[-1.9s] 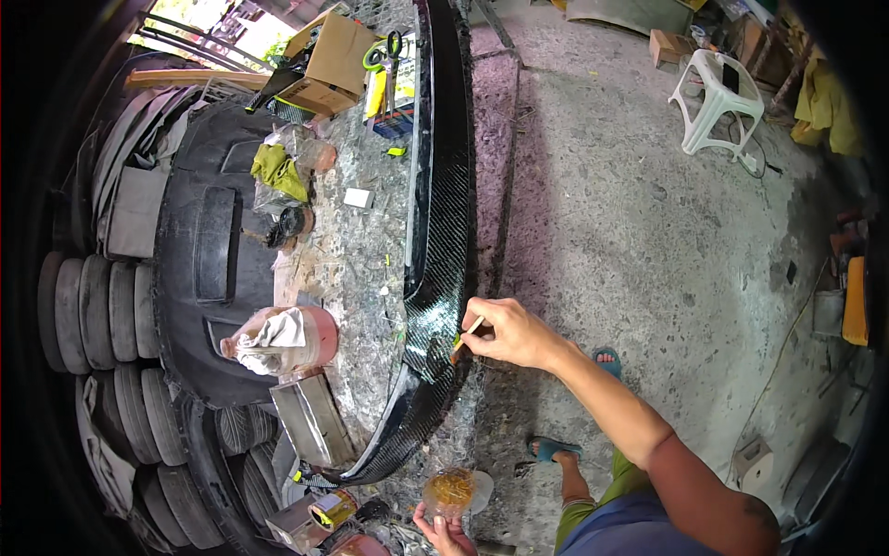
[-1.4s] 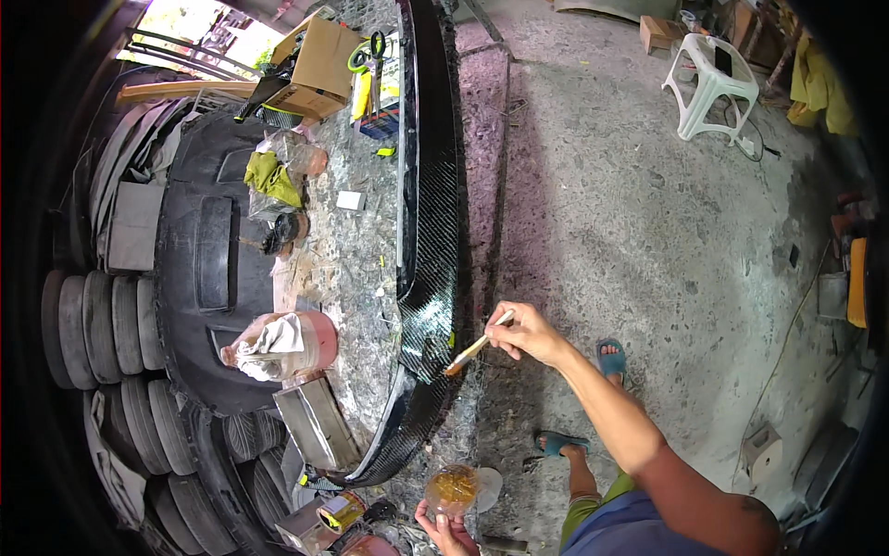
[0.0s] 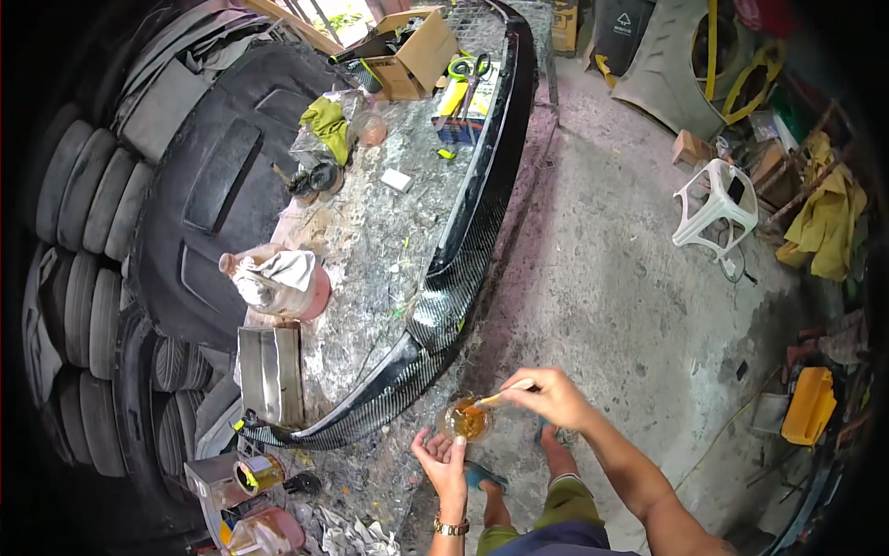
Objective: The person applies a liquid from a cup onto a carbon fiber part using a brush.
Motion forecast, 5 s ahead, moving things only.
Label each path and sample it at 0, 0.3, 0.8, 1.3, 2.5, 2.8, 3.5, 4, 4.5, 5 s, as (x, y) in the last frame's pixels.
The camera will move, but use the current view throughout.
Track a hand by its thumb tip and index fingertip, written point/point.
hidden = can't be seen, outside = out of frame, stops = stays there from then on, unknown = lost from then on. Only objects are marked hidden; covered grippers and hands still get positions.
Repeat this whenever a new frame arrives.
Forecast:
wooden paintbrush with orange bristles: (497, 396) (503, 362) (483, 332) (483, 332) (459, 333) (461, 327) (465, 324) (470, 320) (492, 328) (477, 337)
clear plastic cup of amber resin: (467, 418) (444, 420) (438, 448) (439, 447) (430, 461) (427, 463) stops
left hand: (464, 437)/(428, 426) (434, 438)/(407, 430) (427, 461)/(400, 451) (426, 460)/(400, 449) (417, 477)/(391, 465) stops
right hand: (505, 394)/(503, 390) (521, 361)/(515, 355) (501, 333)/(495, 329) (500, 336)/(494, 332) (463, 318)/(469, 325) (465, 309)/(471, 318) (470, 301)/(479, 313) (476, 296)/(483, 310) (508, 306)/(509, 318) (500, 320)/(492, 329)

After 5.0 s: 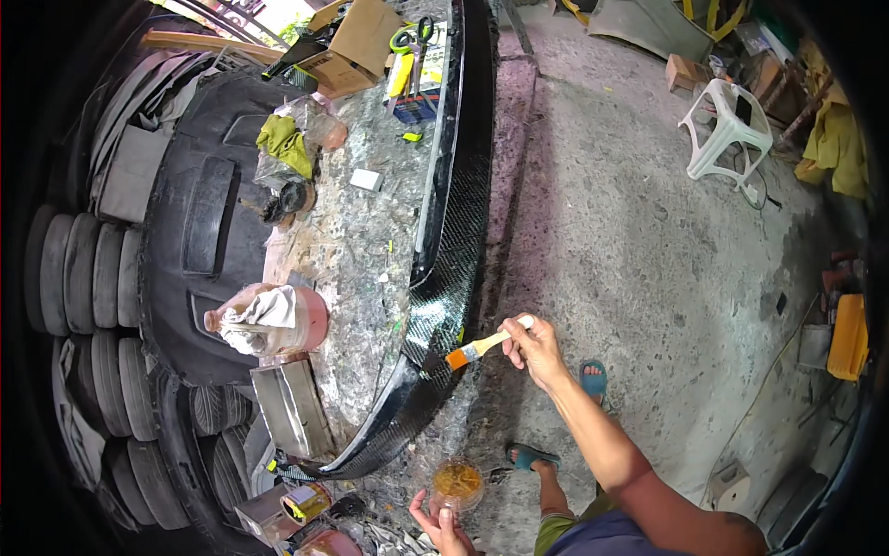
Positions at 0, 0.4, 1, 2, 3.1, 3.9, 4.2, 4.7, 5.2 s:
wooden paintbrush with orange bristles: (488, 342) (490, 340) (546, 390) (333, 487) (337, 479) (256, 482) (293, 483) (319, 545) (271, 493)
clear plastic cup of amber resin: (457, 485) (457, 484) (470, 475) (360, 517) (368, 524) (377, 529) (369, 530) (356, 522) (347, 511)
left hand: (444, 503)/(421, 491) (443, 501)/(419, 488) (463, 500)/(433, 490) (367, 526)/(360, 523) (374, 537)/(367, 533) (387, 542)/(378, 538) (376, 543)/(369, 538) (360, 529)/(361, 528) (357, 516)/(355, 521)
right hand: (509, 319)/(503, 329) (513, 316)/(508, 327) (563, 359)/(564, 369) (321, 479)/(328, 478) (356, 486)/(338, 487) (257, 487)/(258, 479) (304, 489)/(296, 485) (324, 548)/(317, 544) (256, 489)/(264, 485)

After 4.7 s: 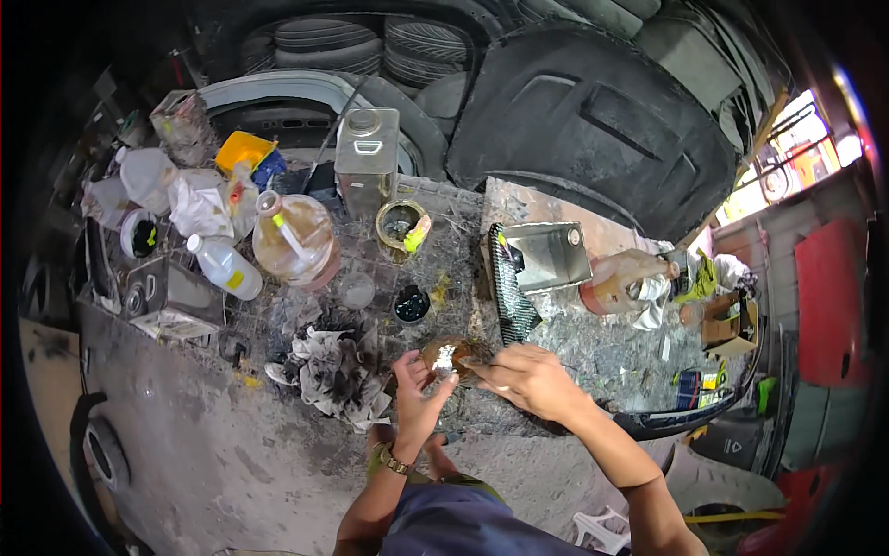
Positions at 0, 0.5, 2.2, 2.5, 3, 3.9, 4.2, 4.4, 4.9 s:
wooden paintbrush with orange bristles: (475, 364) (518, 277) (475, 294) (493, 318) (494, 330) (489, 249) (492, 231) (494, 218) (452, 323)
clear plastic cup of amber resin: (447, 360) (455, 345) (443, 347) (425, 374) (407, 375) (422, 367) (422, 364) (426, 364) (430, 347)
left hand: (451, 375)/(418, 351) (459, 364)/(424, 340) (452, 364)/(413, 349) (434, 393)/(397, 379) (417, 397)/(379, 384) (428, 390)/(392, 374) (428, 385)/(392, 369) (430, 384)/(397, 369) (438, 363)/(402, 348)
right hand: (490, 385)/(487, 369) (521, 250)/(526, 267) (468, 285)/(475, 291) (477, 311)/(486, 303) (477, 324)/(486, 318) (472, 236)/(479, 231) (473, 215)/(481, 209) (476, 204)/(487, 195) (474, 325)/(464, 317)

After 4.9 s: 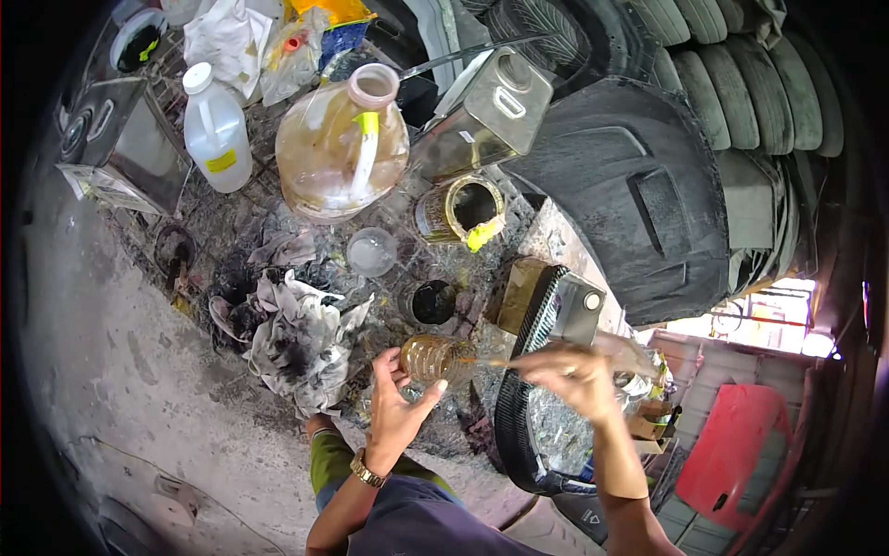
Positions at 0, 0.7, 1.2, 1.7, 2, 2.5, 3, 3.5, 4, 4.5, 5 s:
wooden paintbrush with orange bristles: (503, 364) (515, 323) (541, 269) (542, 231) (540, 288) (514, 354) (500, 385) (510, 359) (527, 319) (549, 276) (559, 355)
clear plastic cup of amber resin: (436, 360) (422, 375) (420, 376) (413, 376) (415, 375) (413, 378) (411, 382) (411, 382) (416, 376) (422, 376) (435, 393)
left hand: (441, 383)/(400, 345) (429, 404)/(387, 368) (426, 409)/(382, 370) (418, 409)/(374, 369) (417, 408)/(375, 367) (416, 412)/(376, 370) (412, 415)/(373, 373) (417, 415)/(373, 374) (416, 410)/(374, 369) (421, 407)/(380, 364) (430, 422)/(395, 376)
right hand: (529, 379)/(521, 364) (506, 304)/(518, 301) (530, 250)/(541, 243) (541, 227)/(544, 228) (537, 296)/(534, 281) (525, 368)/(517, 352) (508, 393)/(498, 383) (509, 364)/(508, 354) (526, 321)/(525, 315) (546, 272)/(546, 270) (554, 373)/(561, 355)

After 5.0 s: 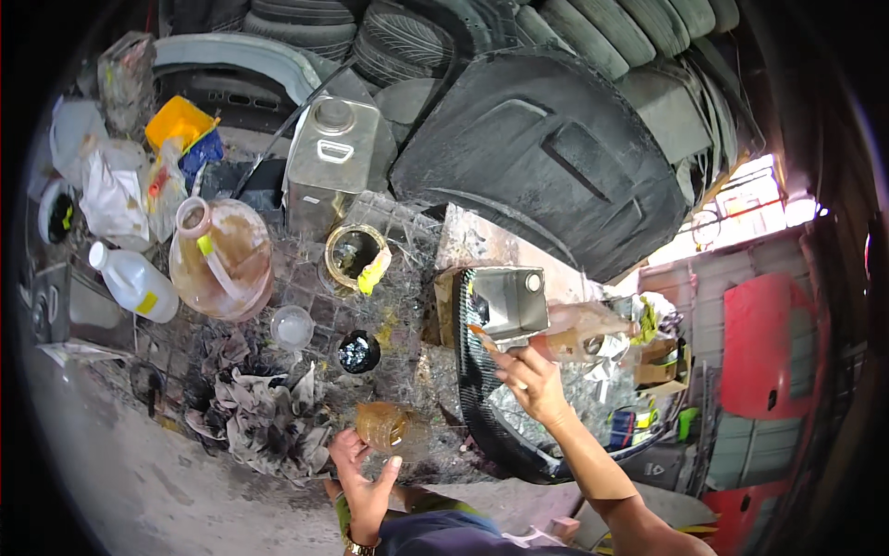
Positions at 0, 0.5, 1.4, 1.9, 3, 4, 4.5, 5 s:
wooden paintbrush with orange bristles: (495, 353) (479, 390) (478, 412) (499, 385) (446, 397) (459, 274) (469, 235) (444, 282)
clear plastic cup of amber resin: (390, 430) (400, 440) (425, 423) (403, 429) (413, 424) (371, 436) (373, 428) (375, 424)
left hand: (396, 456)/(349, 426) (402, 465)/(357, 434) (434, 443)/(389, 416) (410, 449)/(366, 426) (425, 444)/(379, 421) (384, 462)/(341, 436) (384, 456)/(341, 428) (387, 454)/(341, 425)
right hand: (498, 372)/(496, 353) (486, 420)/(480, 399) (489, 412)/(486, 410) (510, 400)/(506, 384) (450, 389)/(451, 388) (441, 260)/(459, 251) (450, 216)/(468, 212) (441, 288)/(442, 280)

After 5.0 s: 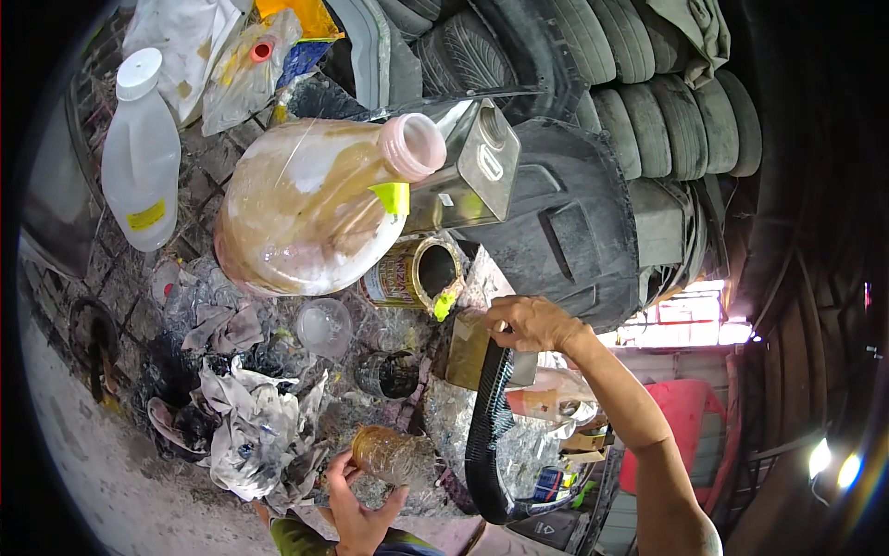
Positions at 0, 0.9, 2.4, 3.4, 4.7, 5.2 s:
wooden paintbrush with orange bristles: (497, 328) (511, 327) (504, 379) (532, 411) (492, 431) (505, 434)
clear plastic cup of amber resin: (392, 456) (397, 455) (416, 467) (443, 437) (412, 457) (406, 465)
left hand: (402, 489)/(349, 451) (407, 489)/(356, 451) (419, 493)/(375, 455) (442, 459)/(409, 426) (415, 483)/(375, 450) (414, 492)/(367, 460)
right hand: (496, 333)/(493, 325) (518, 330)/(513, 323) (503, 402)/(509, 392) (545, 390)/(535, 405) (500, 457)/(496, 442) (515, 458)/(512, 443)

